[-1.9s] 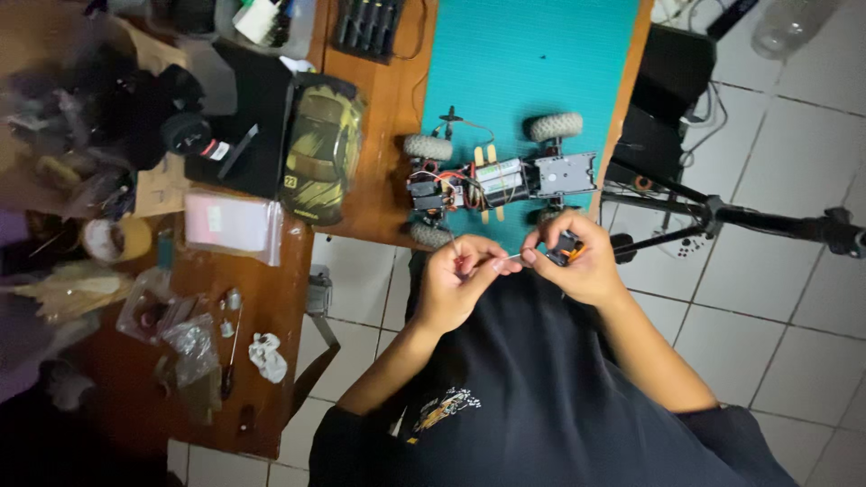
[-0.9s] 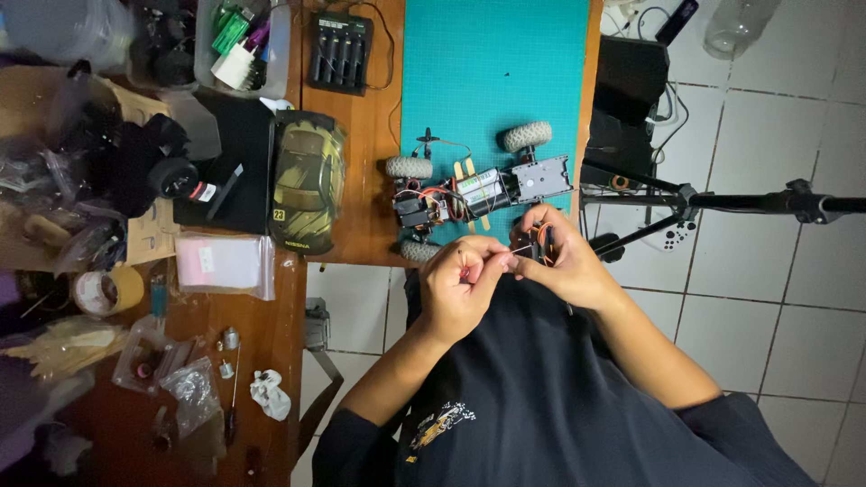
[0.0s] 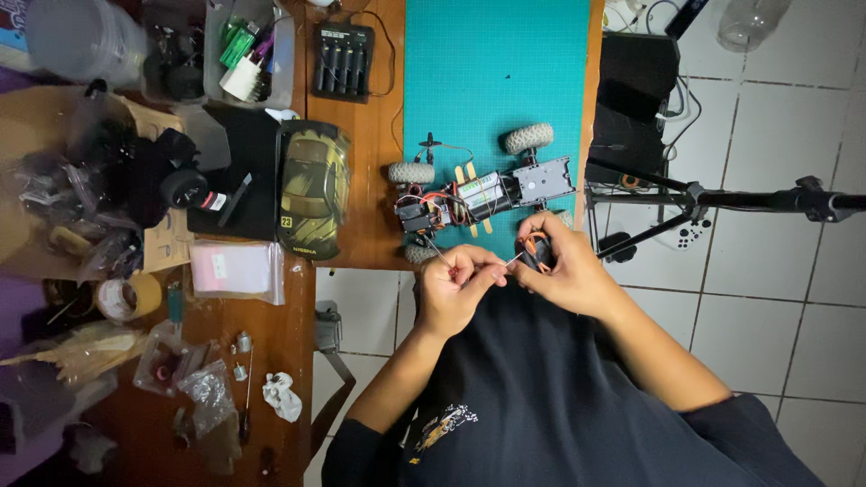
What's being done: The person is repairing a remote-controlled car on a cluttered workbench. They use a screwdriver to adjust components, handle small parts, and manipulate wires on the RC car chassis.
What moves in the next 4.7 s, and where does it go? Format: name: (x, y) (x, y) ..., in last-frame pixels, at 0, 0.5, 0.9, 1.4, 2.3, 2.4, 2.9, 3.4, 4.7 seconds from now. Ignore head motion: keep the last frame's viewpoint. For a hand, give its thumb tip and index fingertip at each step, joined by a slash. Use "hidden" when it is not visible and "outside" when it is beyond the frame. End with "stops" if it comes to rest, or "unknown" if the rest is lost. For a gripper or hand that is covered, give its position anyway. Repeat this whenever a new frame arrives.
black servo with orange wires: (536, 252) (533, 254) (529, 252) (527, 258) (523, 257) stops
left hand: (497, 266)/(463, 281) (495, 267)/(462, 287) (503, 275)/(484, 287) (495, 277)/(458, 285) (490, 270)/(488, 272) (494, 270)/(483, 278) (491, 269)/(479, 278) (500, 272)/(489, 277) (495, 274)/(494, 280)

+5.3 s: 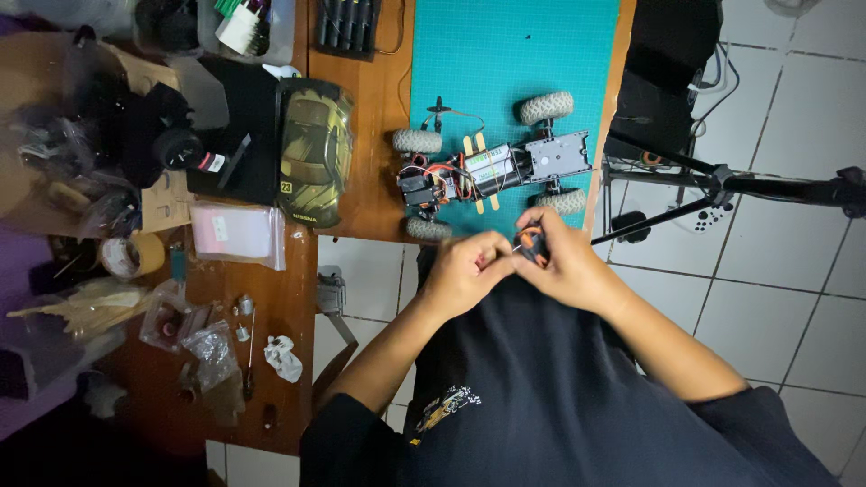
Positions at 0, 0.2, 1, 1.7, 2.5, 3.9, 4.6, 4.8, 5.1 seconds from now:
red-handled screwdriver: (498, 256) (495, 246) (493, 274) (490, 275) (486, 273) (481, 263) (472, 259) (477, 263) (468, 260)
black servo with orange wires: (532, 243) (554, 234) (559, 235) (561, 239) (558, 240) (553, 235) (549, 237) (552, 235) (543, 240)
left hand: (513, 260)/(505, 259) (478, 245)/(487, 237) (478, 286)/(477, 278) (478, 286)/(477, 277) (479, 289)/(475, 268) (446, 263)/(455, 278) (461, 272)/(455, 261) (449, 263)/(453, 273) (462, 270)/(454, 259)
right hand: (511, 262)/(523, 225) (529, 249)/(541, 214) (543, 254)/(545, 219) (543, 262)/(543, 224) (538, 258)/(542, 219) (529, 251)/(540, 212) (528, 250)/(539, 215) (530, 247)/(543, 212) (521, 254)/(533, 220)

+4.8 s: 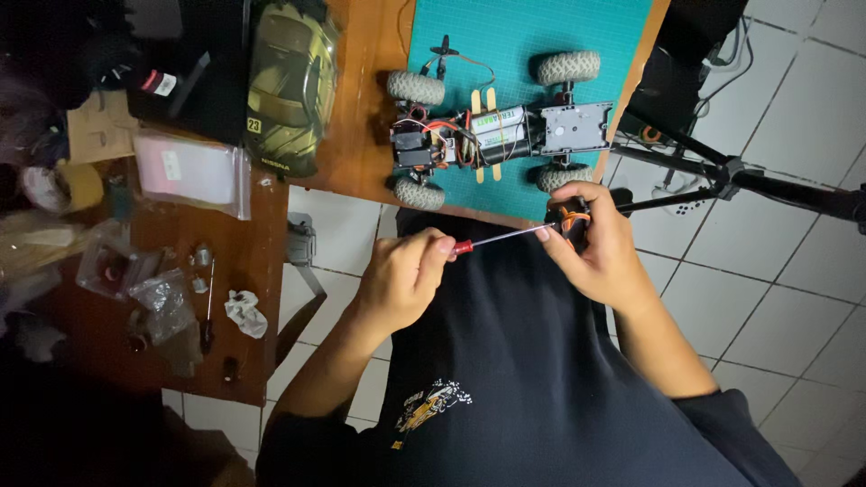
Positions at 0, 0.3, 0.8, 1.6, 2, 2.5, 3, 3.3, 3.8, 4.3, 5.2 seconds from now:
red-handled screwdriver: (482, 242) (479, 243) (476, 238) (479, 239) (474, 251) (481, 267) (478, 257) (484, 254) (484, 263) (490, 256) (489, 267)
black servo with orange wires: (568, 219) (557, 224) (560, 225) (559, 227) (552, 228) (553, 237) (556, 231) (560, 227) (562, 231) (555, 230) (558, 240)
left hand: (450, 238)/(453, 250) (470, 254)/(463, 241) (453, 244)/(450, 241) (464, 247)/(451, 238) (455, 247)/(445, 277) (478, 273)/(467, 285) (466, 256)/(466, 255) (467, 258)/(478, 269) (477, 289)/(482, 267) (487, 268)/(463, 273) (479, 279)/(477, 272)
right hand: (541, 229)/(563, 192) (530, 236)/(549, 199) (532, 235)/(554, 200) (532, 239)/(550, 200) (528, 242)/(547, 206) (528, 247)/(550, 214) (532, 245)/(551, 207) (532, 240)/(555, 203) (534, 244)/(555, 207) (528, 242)/(548, 206) (528, 251)/(550, 218)

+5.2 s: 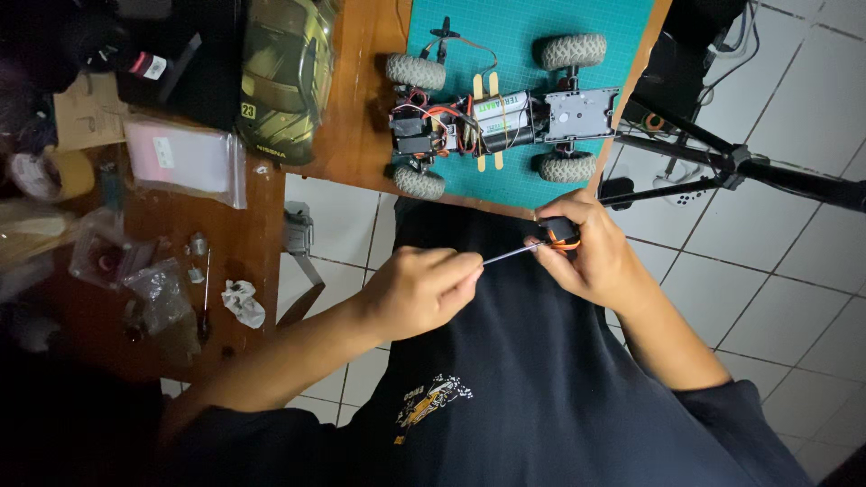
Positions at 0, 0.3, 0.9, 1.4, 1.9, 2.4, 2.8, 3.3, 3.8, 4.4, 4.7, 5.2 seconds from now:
red-handled screwdriver: (489, 261) (486, 262) (491, 247) (354, 163) (363, 167) (352, 157) (331, 234) stops
black servo with orange wires: (559, 233) (569, 228) (559, 220) (572, 192) (504, 211) (320, 171) (400, 235) (438, 357) (409, 401) (450, 368) (303, 388) (121, 428)
small silver motor: (196, 275) (196, 275) (196, 275) (196, 275) (196, 275) (196, 275) (196, 275) (196, 275) (196, 275) (196, 275) (210, 316) (208, 326)
left hand: (478, 273)/(476, 266) (486, 279)/(485, 269) (483, 260)/(474, 254) (354, 181)/(355, 169) (378, 163)/(367, 159) (377, 162)/(366, 160) (357, 246)/(350, 245) (228, 387)/(218, 389) (258, 339)/(248, 336) (230, 329)/(218, 326) (220, 307)/(204, 304) (220, 315)/(207, 309)
right hand: (528, 244)/(551, 210) (535, 239)/(559, 203) (528, 236)/(548, 192) (604, 167)/(555, 141) (550, 184)/(540, 133) (425, 116)/(408, 74) (460, 196)/(445, 165) (492, 320)/(466, 274) (456, 354)/(443, 317) (482, 328)/(478, 292) (371, 308)/(346, 268) (253, 275)/(203, 260)

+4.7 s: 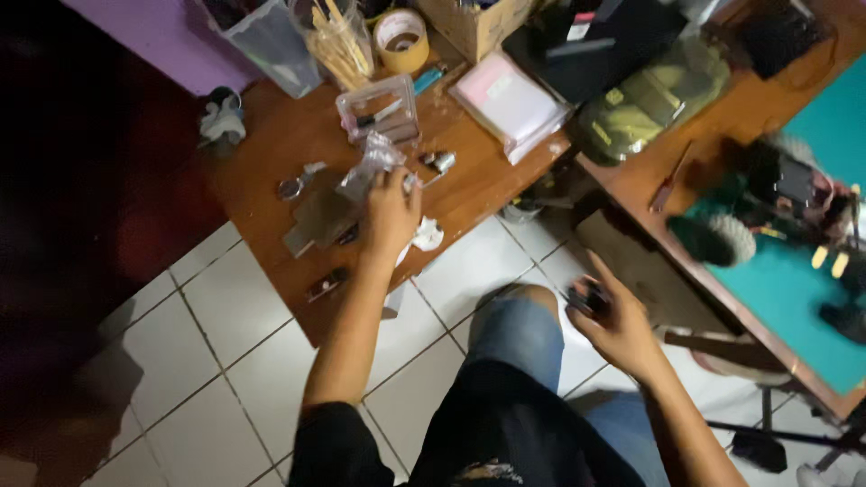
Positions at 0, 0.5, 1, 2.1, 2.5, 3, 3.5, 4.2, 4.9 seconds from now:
black servo with orange wires: (590, 298) (483, 159) (551, 126) stops
small silver motor: (410, 180) (409, 181) (497, 242) (660, 434) (667, 423) (664, 422) (632, 414) hidden hidden
larger silver motor: (441, 161) (441, 161) (441, 161) (441, 161) (441, 161) (441, 161) (441, 161) (441, 161) (477, 76)
small clear plastic bag: (371, 165) (371, 165) (371, 165) (701, 462) (710, 476) (690, 472) (665, 453) (655, 415) (704, 446)
left hand: (420, 183)/(406, 168) (418, 188)/(410, 173) (482, 238)/(478, 219) (625, 382)/(631, 372) (637, 431)/(686, 374) (634, 435)/(646, 389) (629, 426)/(639, 387) (521, 226)/(507, 201) (464, 60)/(447, 57)
right hand: (571, 311)/(593, 254) (484, 187)/(481, 134) (505, 255)/(499, 231) (661, 435)/(646, 410) (660, 429)/(650, 400) (655, 425)/(653, 400) (621, 421)/(621, 395) (627, 392)/(627, 361) (635, 407)/(649, 379)

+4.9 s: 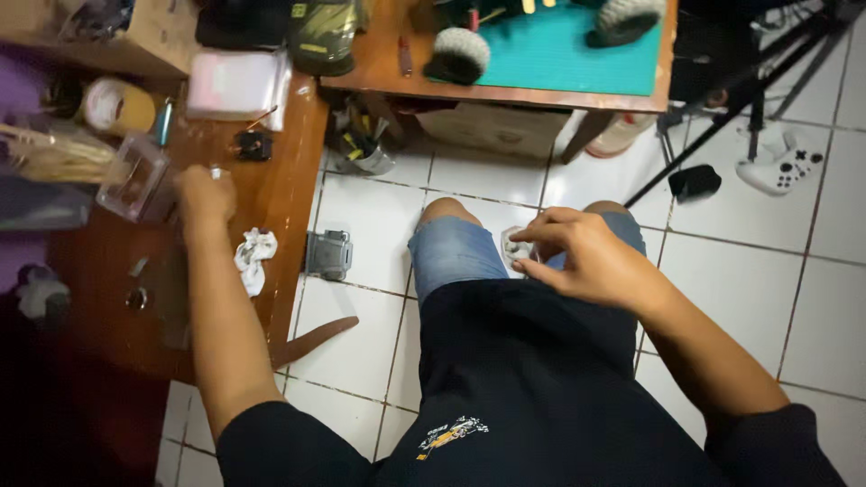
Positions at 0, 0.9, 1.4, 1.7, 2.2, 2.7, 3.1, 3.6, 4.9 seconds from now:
small clear plastic bag: (518, 249) (507, 247) (499, 274) (511, 289) (496, 320) (487, 306) (495, 273) (496, 262) (530, 258)
left hand: (225, 171)/(214, 181) (486, 241)/(499, 231) (509, 258)/(496, 221) (508, 274)/(488, 232) (501, 301)/(494, 257) (471, 333)/(489, 289) (483, 303)/(478, 290) (490, 264)/(475, 241) (525, 245)/(515, 235)
right hand: (520, 268)/(510, 238) (520, 299)/(526, 269) (518, 289)/(509, 266) (518, 296)/(507, 281) (516, 307)/(494, 298) (535, 319)/(504, 303) (523, 299)/(517, 259) (537, 247)/(529, 240) (546, 225)/(548, 220)

